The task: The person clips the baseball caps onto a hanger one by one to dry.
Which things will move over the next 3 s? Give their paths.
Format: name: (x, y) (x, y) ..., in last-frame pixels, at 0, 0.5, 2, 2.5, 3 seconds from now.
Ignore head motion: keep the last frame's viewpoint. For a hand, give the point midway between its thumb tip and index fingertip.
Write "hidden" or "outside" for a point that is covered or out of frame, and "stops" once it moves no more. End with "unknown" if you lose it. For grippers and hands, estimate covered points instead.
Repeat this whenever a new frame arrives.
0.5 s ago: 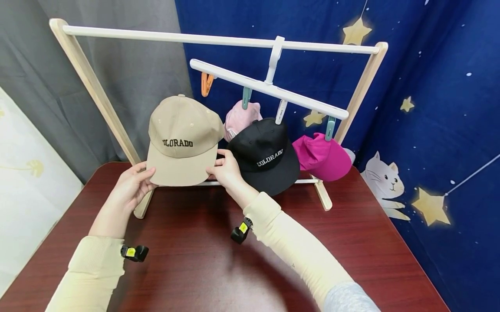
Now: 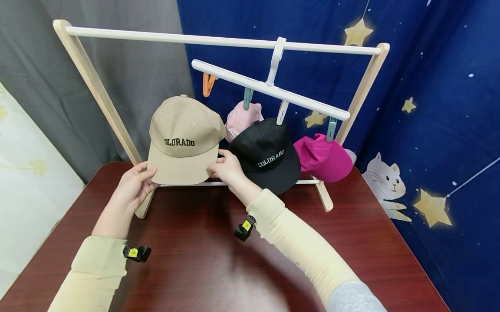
right hand: (207, 158) (205, 153) (211, 99) (213, 93) (207, 90)

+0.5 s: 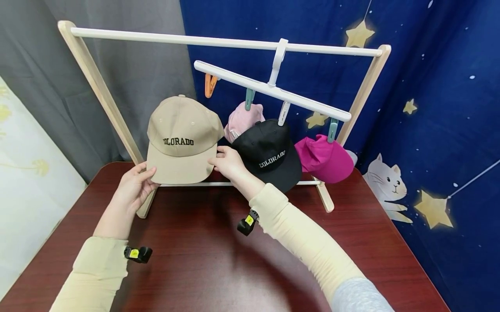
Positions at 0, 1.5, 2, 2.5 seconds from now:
right hand: (207, 153) (213, 100) (215, 93) (209, 91)

